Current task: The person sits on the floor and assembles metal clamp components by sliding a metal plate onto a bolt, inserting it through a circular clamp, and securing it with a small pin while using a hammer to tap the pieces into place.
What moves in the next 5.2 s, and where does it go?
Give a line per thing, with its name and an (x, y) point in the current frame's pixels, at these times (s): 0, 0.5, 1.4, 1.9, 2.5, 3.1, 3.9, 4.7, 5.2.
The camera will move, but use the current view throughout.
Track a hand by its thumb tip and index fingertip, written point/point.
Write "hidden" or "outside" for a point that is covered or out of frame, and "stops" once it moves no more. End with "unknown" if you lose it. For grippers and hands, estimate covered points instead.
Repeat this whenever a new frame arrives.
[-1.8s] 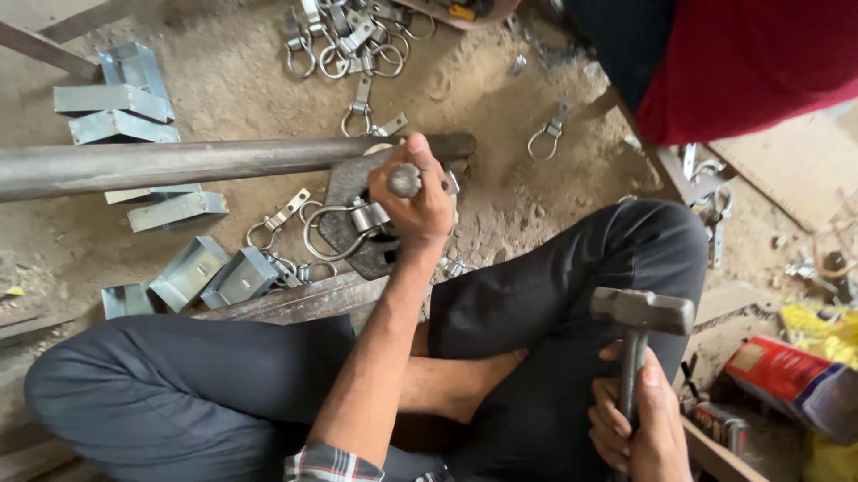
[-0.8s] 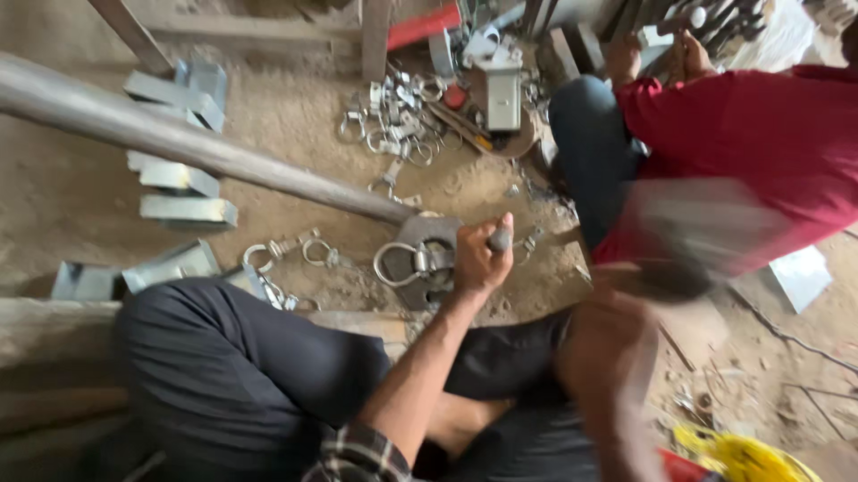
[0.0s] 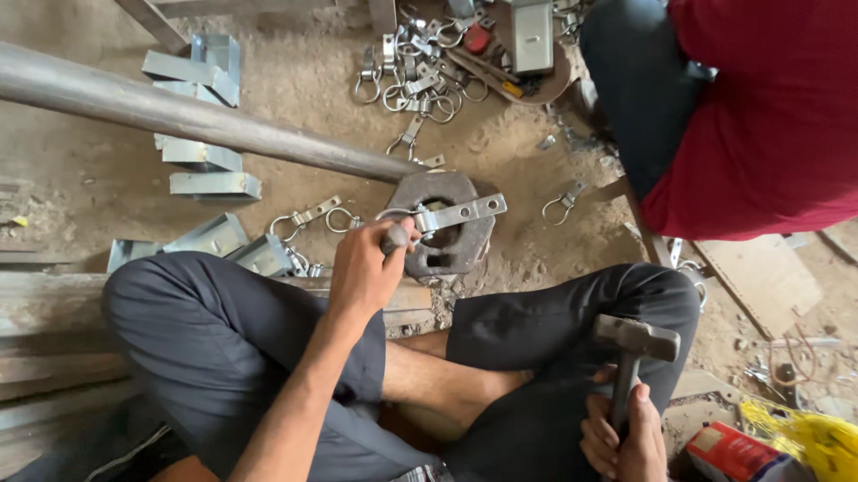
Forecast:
small steel sledge hammer: (633, 356) (633, 358) (625, 362) (625, 359) (612, 334) (540, 197) (621, 362) (625, 360) (629, 363)
steel punch with a mushroomed head: (394, 240) (380, 221) (437, 184) (447, 186) (474, 187) (487, 189) (414, 181) (428, 189) (422, 183)
metal ring clamp with two-hole strap: (440, 218) (447, 218) (428, 211) (431, 210) (427, 218) (427, 218) (417, 218) (418, 209) (429, 208)
left hand: (408, 216)/(406, 238) (397, 191)/(396, 225) (454, 148)/(456, 194) (471, 148)/(473, 194) (498, 156)/(492, 196) (507, 167)/(501, 201) (432, 145)/(438, 185) (450, 153)/(454, 192) (442, 149)/(442, 194)
right hand: (651, 389)/(601, 377) (658, 389)/(601, 378) (658, 396)/(596, 384) (655, 390)/(594, 380) (608, 363)/(582, 360) (533, 254)/(548, 236) (634, 394)/(590, 372) (636, 388)/(592, 363) (640, 387)/(593, 366)

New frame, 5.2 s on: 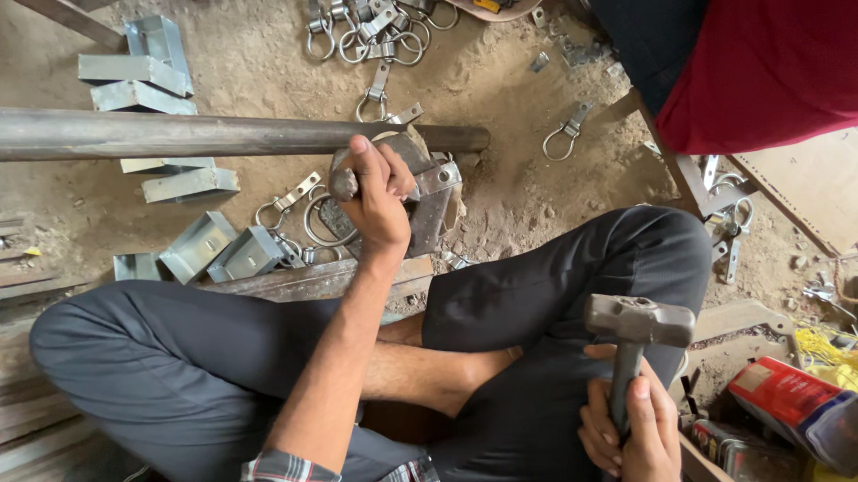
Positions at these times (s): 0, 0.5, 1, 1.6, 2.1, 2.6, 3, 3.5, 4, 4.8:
small steel sledge hammer: (633, 343) (632, 339) (634, 341) (598, 316) (405, 200) (420, 208) (631, 344) (653, 335) (657, 335) (651, 330)
steel punch with a mushroomed head: (345, 185) (346, 186) (356, 191) (389, 175) (406, 180) (382, 186) (357, 205) (328, 236) (337, 183) (393, 192)
metal ring clamp with two-hole strap: (375, 202) (370, 206) (371, 206) (362, 213) (362, 213) (362, 213) (362, 213) (391, 210) (377, 212) (375, 205)
left hand: (354, 141)/(377, 189) (353, 144)/(379, 189) (366, 146)/(389, 190) (406, 133)/(426, 179) (418, 152)/(427, 171) (385, 148)/(407, 174) (370, 190)/(375, 212) (339, 231)/(332, 211) (349, 137)/(373, 188) (401, 145)/(425, 190)
right hand: (645, 373)/(593, 347) (647, 373)/(593, 347) (645, 369)/(594, 346) (593, 354)/(567, 344) (412, 250)/(435, 226) (431, 263)/(450, 235) (630, 377)/(598, 366) (658, 371)/(619, 362) (663, 374)/(622, 365) (654, 371)/(617, 361)

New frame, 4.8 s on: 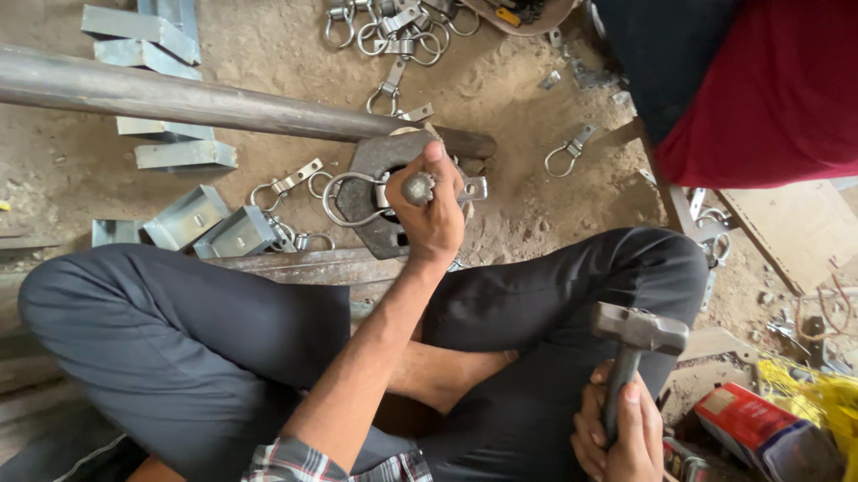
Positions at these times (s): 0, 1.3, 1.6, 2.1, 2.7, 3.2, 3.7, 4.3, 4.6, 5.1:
small steel sledge hammer: (633, 348) (625, 365) (638, 361) (634, 357) (629, 357) (580, 307) (519, 201) (642, 363) (625, 357) (623, 356)
steel punch with a mushroomed head: (420, 189) (389, 200) (285, 202) (383, 170) (397, 164) (438, 170) (464, 167) (347, 188) (365, 184) (366, 186)
metal ring clamp with two-hole strap: (387, 195) (387, 195) (387, 195) (389, 199) (387, 199) (382, 221) (382, 221) (384, 216) (381, 208) (385, 204)
left hand: (437, 145)/(448, 192) (397, 161)/(416, 197) (301, 158)/(331, 209) (393, 122)/(416, 175) (412, 119)/(433, 167) (448, 127)/(450, 169) (465, 129)/(472, 163) (351, 143)/(378, 187) (368, 137)/(399, 184) (370, 140)/(394, 191)
right hand: (632, 386)/(598, 374) (619, 409)/(588, 389) (640, 406)/(602, 395) (631, 394)/(600, 389) (630, 394)/(593, 392) (585, 349)/(567, 351) (521, 264)/(521, 258) (641, 407)/(600, 397) (631, 396)/(590, 394) (628, 392)/(588, 392)

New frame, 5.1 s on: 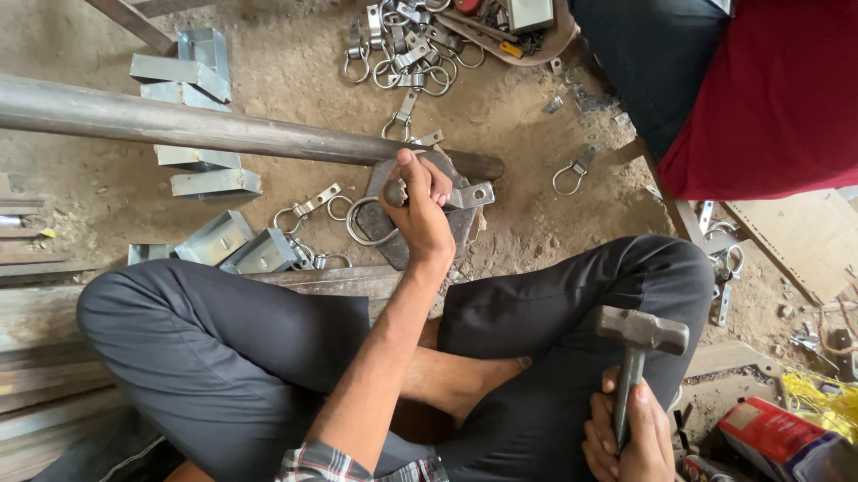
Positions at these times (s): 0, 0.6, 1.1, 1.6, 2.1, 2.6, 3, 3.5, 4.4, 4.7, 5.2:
small steel sledge hammer: (637, 348) (631, 352) (574, 297) (556, 171) (547, 277) (639, 347) (640, 350) (633, 346) (624, 340) (617, 327) (674, 225)
steel punch with a mushroomed head: (397, 193) (410, 186) (453, 187) (456, 200) (452, 182) (349, 236) (328, 205) (393, 175) (434, 176) (452, 173) (465, 186)
left hand: (401, 152)/(421, 197) (422, 148)/(443, 188) (459, 151)/(464, 187) (457, 163)/(466, 188) (453, 150)/(465, 180) (382, 233)/(356, 244) (354, 180)/(341, 206) (401, 130)/(419, 168) (448, 137)/(461, 169) (464, 136)/(466, 171) (470, 148)/(469, 184)
right hand: (644, 382)/(605, 385) (639, 387)/(598, 386) (568, 339)/(556, 344) (506, 250)/(527, 228) (539, 323)/(520, 323) (650, 386)/(610, 382) (652, 385)/(611, 382) (648, 383)/(607, 380) (638, 373)/(602, 374) (623, 358)/(589, 364) (553, 263)/(549, 260)

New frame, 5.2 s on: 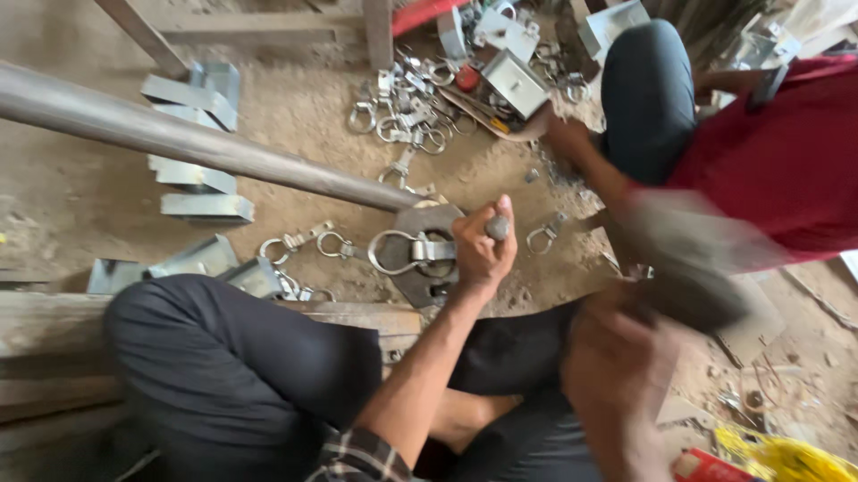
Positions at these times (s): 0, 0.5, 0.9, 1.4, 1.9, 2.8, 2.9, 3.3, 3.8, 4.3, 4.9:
small steel sledge hammer: (684, 274) (623, 376) (620, 376) (616, 384) (609, 387) outside outside outside outside (759, 441) (651, 397)
steel punch with a mushroomed head: (496, 229) (468, 209) (434, 202) (441, 214) (443, 217) (445, 201) (437, 202) (434, 211) (440, 202) (450, 215) (388, 234)
metal ring clamp with two-hole strap: (429, 250) (429, 250) (439, 245) (436, 242) (438, 242) (451, 234) (439, 233) (434, 243) (436, 235) (428, 243) (456, 247)
left hand: (506, 198)/(499, 228) (482, 184)/(484, 220) (459, 175)/(459, 215) (463, 180)/(467, 217) (462, 184)/(469, 220) (469, 187)/(466, 205) (464, 183)/(462, 196) (457, 185)/(452, 216) (465, 175)/(461, 208) (469, 184)/(475, 215) (420, 215)/(410, 256)
right hand: (583, 299)/(577, 297) (631, 411)/(594, 408) (638, 409)/(599, 413) (629, 414)/(595, 421) (627, 413)/(589, 420) outside outside outside outside (698, 429)/(726, 447) (638, 432)/(669, 419)

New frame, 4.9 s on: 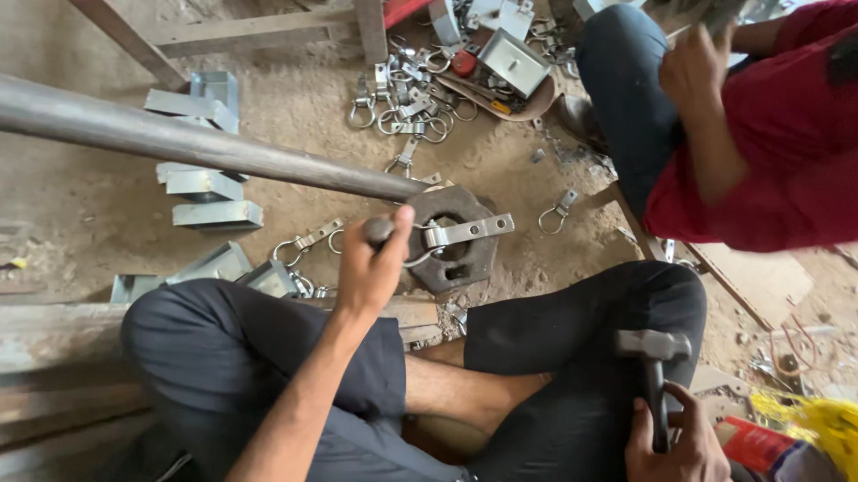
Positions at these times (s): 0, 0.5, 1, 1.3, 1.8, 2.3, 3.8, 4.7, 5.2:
small steel sledge hammer: (653, 371) (633, 377) (589, 381) (594, 396) (589, 357) stops
steel punch with a mushroomed head: (378, 233) (358, 240) (358, 236) (379, 237) (438, 269) (487, 257) (503, 209) (492, 212) (488, 216)
metal ring clamp with two-hole strap: (444, 236) (444, 236) (444, 236) (444, 236) (444, 236) (444, 236) (428, 237) (420, 243) (419, 235)
left hand: (408, 211)/(402, 254) (383, 219)/(382, 263) (383, 215)/(383, 257) (408, 225)/(404, 250) (467, 274)/(456, 258) (429, 265)/(417, 197) (414, 259)/(399, 210) (479, 241)/(471, 222) (481, 239)/(482, 206)
right hand: (644, 406)/(673, 390) (619, 405)/(666, 384) (569, 411)/(612, 374) (570, 378)/(605, 357) (443, 301)/(452, 261) (472, 278)/(488, 260) (482, 219)/(486, 205) (473, 224)/(477, 212) (468, 231)/(481, 209)

